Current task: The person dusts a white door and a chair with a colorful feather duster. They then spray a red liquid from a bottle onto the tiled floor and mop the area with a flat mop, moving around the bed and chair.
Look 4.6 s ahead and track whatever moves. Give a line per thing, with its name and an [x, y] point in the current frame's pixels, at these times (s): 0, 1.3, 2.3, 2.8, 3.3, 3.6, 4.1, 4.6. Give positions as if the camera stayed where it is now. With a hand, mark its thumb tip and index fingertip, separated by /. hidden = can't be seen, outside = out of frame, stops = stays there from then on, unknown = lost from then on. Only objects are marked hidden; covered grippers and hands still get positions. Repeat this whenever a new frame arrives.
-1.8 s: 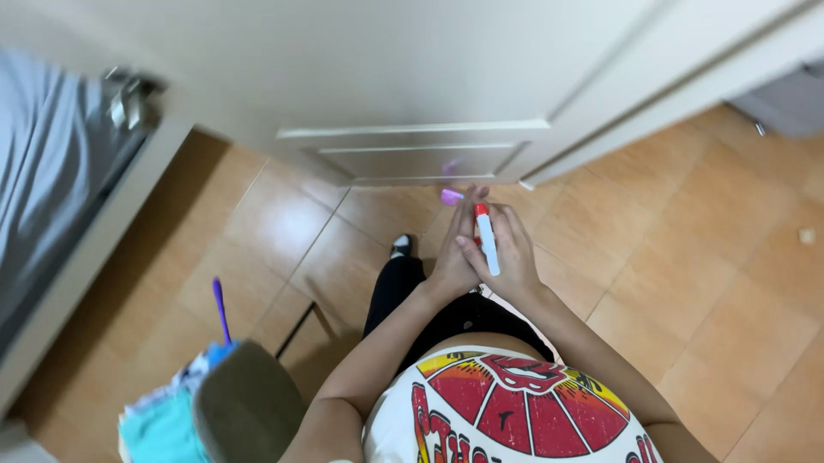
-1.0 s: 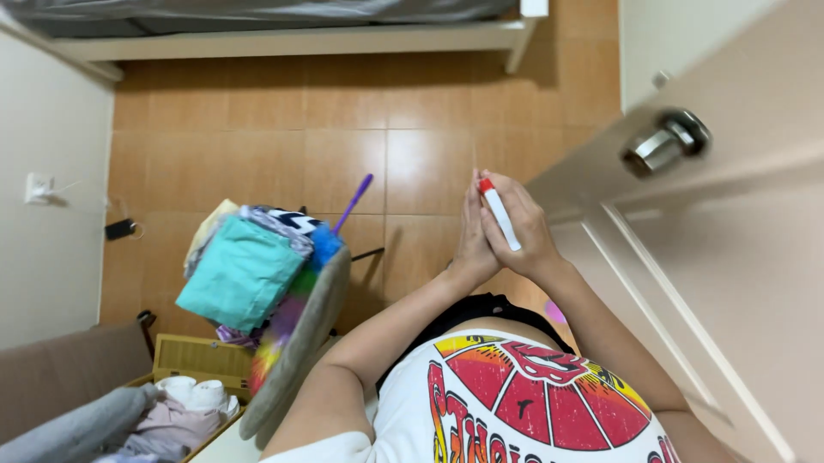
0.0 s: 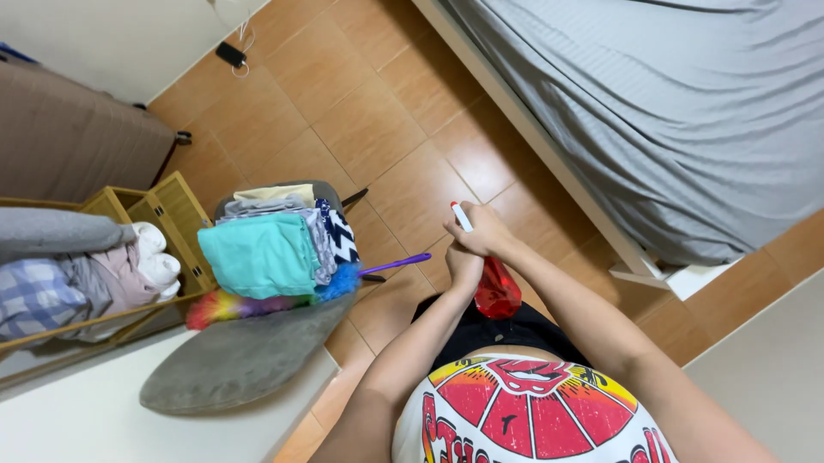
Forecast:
red spray bottle with white nozzle: [488, 270] [430, 160] [381, 116] [420, 94] [442, 86] [440, 97] [443, 143] [471, 180]
left hand: [481, 231]/[480, 236] [423, 129]/[421, 134] [357, 92]/[349, 99] [411, 62]/[403, 72] [443, 52]/[436, 52] [447, 66]/[440, 69] [459, 120]/[451, 115] [491, 158]/[486, 159]
right hand: [445, 225]/[460, 225] [377, 130]/[401, 133] [318, 110]/[337, 108] [368, 62]/[384, 69] [406, 32]/[419, 45] [413, 40]/[424, 55] [436, 83]/[443, 96] [474, 125]/[479, 142]

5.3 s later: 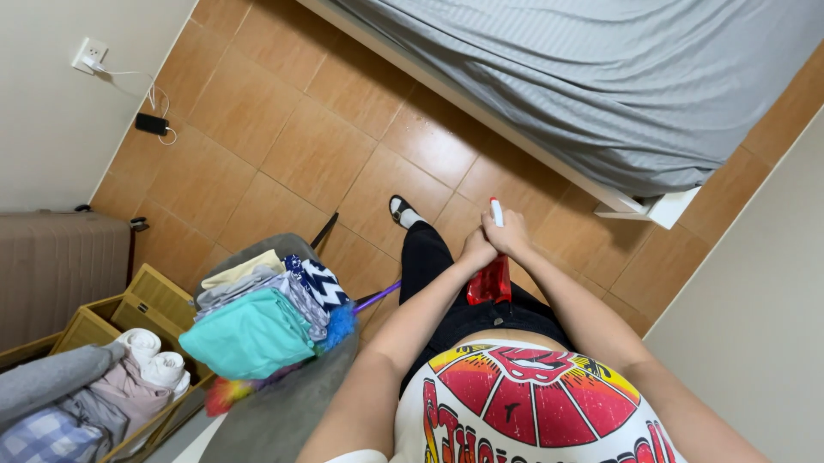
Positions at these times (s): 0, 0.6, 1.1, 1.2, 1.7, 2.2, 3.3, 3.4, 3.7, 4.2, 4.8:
red spray bottle with white nozzle: [491, 264] [491, 266] [485, 264] [488, 265] [492, 267] [504, 271] [514, 276] [511, 276] [500, 282] [514, 323] outside
left hand: [506, 238]/[499, 227] [500, 241]/[493, 229] [492, 236]/[491, 232] [496, 239]/[491, 234] [497, 243]/[488, 234] [516, 247]/[515, 238] [535, 270]/[542, 254] [532, 272]/[539, 259] [516, 288]/[523, 282] [521, 335]/[529, 334] outside
right hand: [483, 212]/[488, 222] [476, 222]/[479, 230] [466, 224]/[472, 222] [470, 223]/[475, 223] [466, 232]/[472, 232] [490, 228]/[499, 230] [540, 237]/[547, 240] [539, 238]/[546, 242] [540, 255]/[545, 262] [558, 321]/[558, 331] outside

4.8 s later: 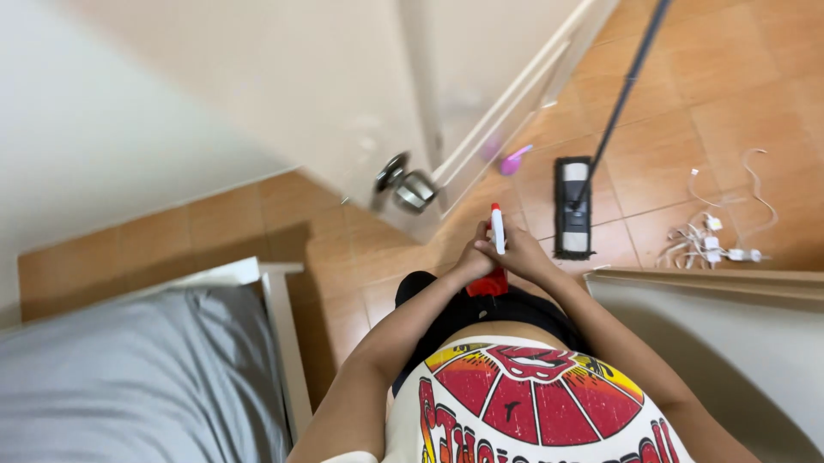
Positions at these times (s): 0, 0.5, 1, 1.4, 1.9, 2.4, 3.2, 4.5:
red spray bottle with white nozzle: [492, 261] [614, 122] [642, 23] [693, 28] [750, 148] [685, 291] [511, 403] outside
gray flat mop: [600, 152] [600, 152] outside [801, 19] [792, 204] [680, 348] outside outside
left hand: [507, 247]/[495, 225] [645, 83]/[615, 62] outside [727, 19]/outside [783, 169]/outside [693, 320]/[753, 331] [481, 423]/[489, 461] outside
right hand: [478, 246]/[488, 226] [664, 85]/[671, 70] outside outside/[790, 8] [819, 170]/[774, 178] [719, 333]/[689, 321] outside/[440, 461] outside

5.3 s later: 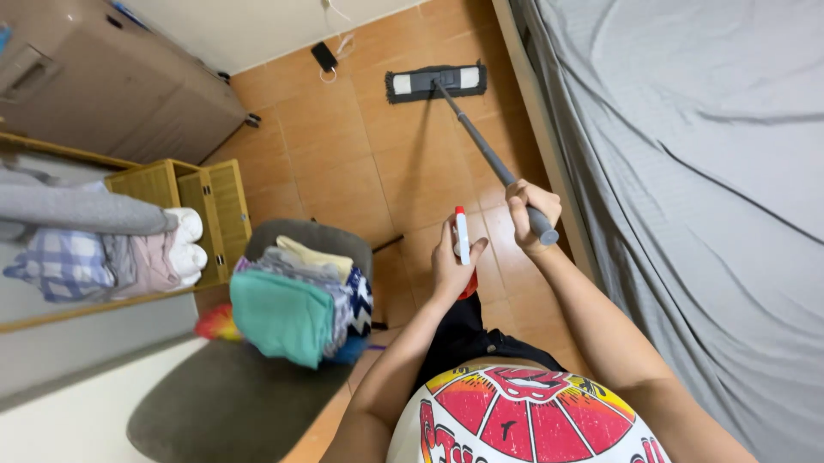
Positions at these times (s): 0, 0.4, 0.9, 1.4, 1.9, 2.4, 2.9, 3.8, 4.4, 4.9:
red spray bottle with white nozzle: [465, 257] [413, 161] [397, 170] [399, 193] [400, 162] [380, 129] [394, 148] [429, 259] [400, 222] [377, 194]
gray flat mop: [475, 138] [416, 29] [386, 53] [408, 27] [406, 35] [419, 50] [445, 52] [475, 192] [442, 156] [377, 88]
left hand: [486, 240]/[460, 215] [431, 143]/[405, 118] [415, 152]/[388, 131] [419, 180]/[394, 158] [408, 156]/[400, 125] [403, 117]/[388, 89] [419, 140]/[407, 106] [452, 245]/[433, 212] [420, 207]/[389, 179] [393, 175]/[366, 154]
right hand: [512, 196]/[518, 211] [422, 100]/[432, 112] [409, 145]/[429, 146] [430, 105]/[436, 109] [393, 141]/[394, 140] [391, 142]/[396, 150] [426, 123]/[428, 131] [477, 270]/[490, 285] [463, 198]/[472, 221] [377, 162]/[396, 172]

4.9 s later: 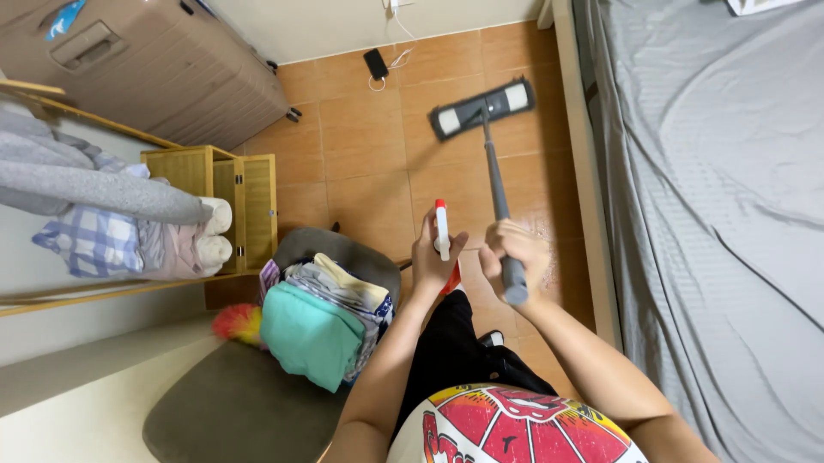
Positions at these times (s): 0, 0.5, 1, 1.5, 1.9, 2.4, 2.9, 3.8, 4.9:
red spray bottle with white nozzle: [445, 250] [407, 224] [426, 224] [431, 199] [400, 197] [379, 256] [384, 258] [423, 250] [436, 305]
gray flat mop: [494, 174] [453, 140] [404, 184] [403, 179] [366, 177] [329, 156] [335, 162] [424, 183] [440, 212]
left hand: [465, 235]/[441, 207] [424, 209]/[396, 185] [455, 222]/[424, 187] [445, 199]/[418, 162] [404, 188]/[377, 169] [385, 234]/[346, 229] [391, 235]/[352, 226] [434, 231]/[397, 213] [452, 288]/[422, 264]
right hand: [480, 247]/[495, 258] [535, 168]/[538, 181] [418, 264]/[442, 268] [457, 217]/[468, 227] [416, 222]/[436, 224] [402, 207]/[417, 213] [401, 223]/[416, 226] [489, 223]/[509, 239] [485, 267]/[498, 282]

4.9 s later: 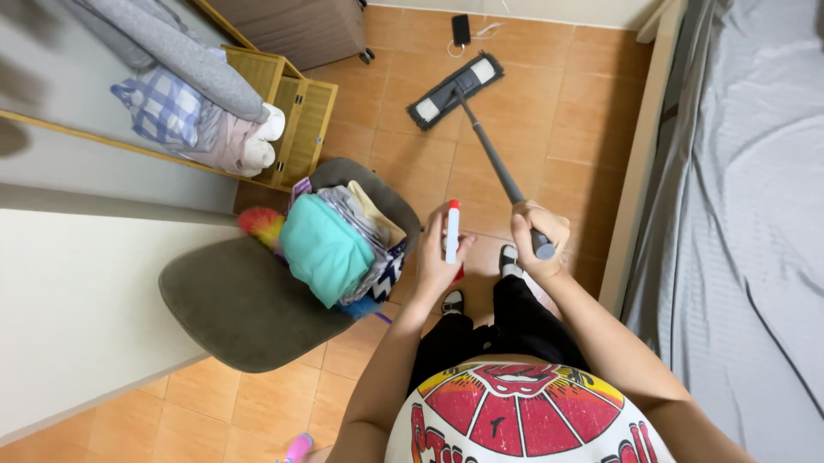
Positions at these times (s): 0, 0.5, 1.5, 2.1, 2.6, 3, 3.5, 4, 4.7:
red spray bottle with white nozzle: [453, 247] [419, 292] [478, 402] [483, 431] [492, 441] [464, 449] [455, 453] outside outside
gray flat mop: [491, 152] [458, 221] [535, 412] outside [547, 398] outside outside outside outside
left hand: [473, 237]/[454, 205] [440, 283]/[421, 251] [501, 392]/[484, 355] [506, 424]/[489, 388] [514, 440]/[507, 404] [486, 452]/[479, 412] [478, 458]/[472, 417] outside outside
right hand: [514, 217]/[522, 235] [467, 319]/[475, 333] outside outside outside outside outside outside outside

